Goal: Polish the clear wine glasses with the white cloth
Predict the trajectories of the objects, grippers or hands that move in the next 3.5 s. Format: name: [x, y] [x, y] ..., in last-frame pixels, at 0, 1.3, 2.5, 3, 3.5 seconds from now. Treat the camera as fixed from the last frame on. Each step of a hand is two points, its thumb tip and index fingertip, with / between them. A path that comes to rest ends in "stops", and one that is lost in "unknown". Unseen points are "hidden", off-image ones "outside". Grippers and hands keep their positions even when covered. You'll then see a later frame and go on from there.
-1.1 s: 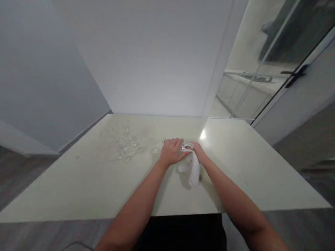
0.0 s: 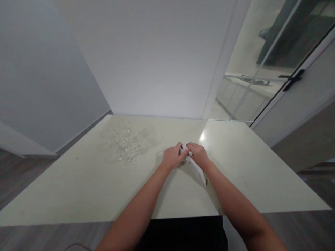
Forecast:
white cloth: [196, 167] [195, 169] [193, 163] [187, 168] [180, 163]
clear wine glass: [175, 152] [175, 152] [179, 148] [180, 141] [175, 131]
left hand: [187, 150]/[182, 149] [188, 149]/[184, 146] [183, 144]/[180, 148] [182, 142]/[181, 137] [178, 132]/[175, 127]
right hand: [186, 151]/[185, 151] [186, 151]/[187, 153] [190, 146]/[190, 146] [180, 153]/[177, 152] [181, 151]/[177, 152]

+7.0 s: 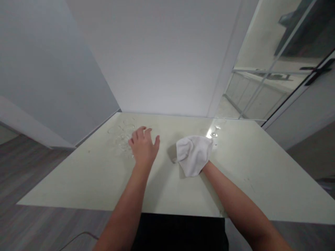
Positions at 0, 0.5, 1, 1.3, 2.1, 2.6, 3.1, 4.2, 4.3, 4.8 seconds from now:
clear wine glass: [142, 137] [148, 134] [185, 144] [186, 147] [186, 150] [186, 150] [185, 154] stops
left hand: [161, 139]/[155, 132] [158, 136]/[156, 134] [187, 144]/[186, 137] [190, 152]/[187, 139] [186, 153]/[187, 144] [187, 153]/[187, 143] [188, 154]/[190, 154] [188, 148]/[188, 152] stops

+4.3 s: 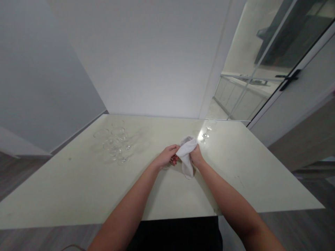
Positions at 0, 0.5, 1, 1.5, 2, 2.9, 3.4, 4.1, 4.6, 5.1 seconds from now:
white cloth: [186, 155] [187, 155] [186, 154] [186, 154] [186, 154] [186, 154] [187, 150] [190, 160] [189, 162] [186, 164]
clear wine glass: [178, 156] [179, 155] [179, 155] [180, 156] [179, 154] [179, 154] [179, 149] [178, 152] [178, 152] [176, 152]
left hand: [181, 149]/[180, 154] [181, 150]/[182, 154] [182, 151]/[181, 153] [185, 154]/[183, 152] [183, 154]/[182, 150] [184, 153]/[183, 152] [181, 151]/[181, 148] [184, 159]/[183, 146] [184, 157]/[183, 146] [182, 150]/[176, 151]

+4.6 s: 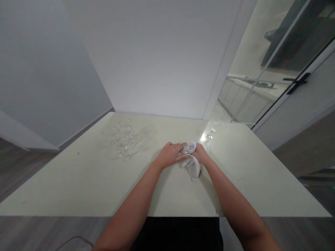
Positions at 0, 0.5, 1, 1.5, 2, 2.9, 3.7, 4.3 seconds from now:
white cloth: [192, 162] [189, 164] [189, 163] [188, 161] [186, 161] [185, 154] [185, 152] [181, 162]
clear wine glass: [182, 151] [179, 151] [178, 150] [178, 148] [177, 148] [175, 152] [176, 150] [174, 144]
left hand: [188, 157]/[187, 146] [185, 150]/[180, 150] [187, 152]/[181, 149] [187, 154]/[183, 145] [185, 149]/[182, 143] [181, 146]/[179, 154] [185, 153]/[180, 148] [175, 140]/[178, 137]
right hand: [188, 152]/[187, 152] [186, 154]/[186, 156] [185, 153]/[185, 155] [186, 151]/[184, 153] [185, 150]/[183, 153] [184, 154]/[182, 154] [186, 149]/[183, 148] [179, 154]/[177, 155]

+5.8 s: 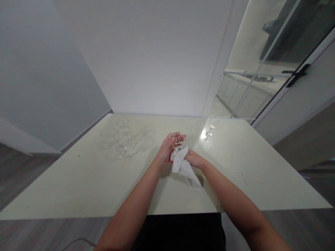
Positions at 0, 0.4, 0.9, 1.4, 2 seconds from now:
white cloth: [183, 166] [189, 169] [186, 156] stops
clear wine glass: [177, 142] [179, 145] [171, 136] [178, 140] [178, 140]
left hand: [176, 138]/[179, 134] [178, 141]/[182, 134] [159, 132]/[165, 128] [168, 133]/[174, 136] [166, 134]/[172, 136]
right hand: [177, 156]/[174, 154] [180, 155]/[175, 158] [186, 145]/[180, 144] [186, 146]/[184, 143] [187, 144]/[186, 142]

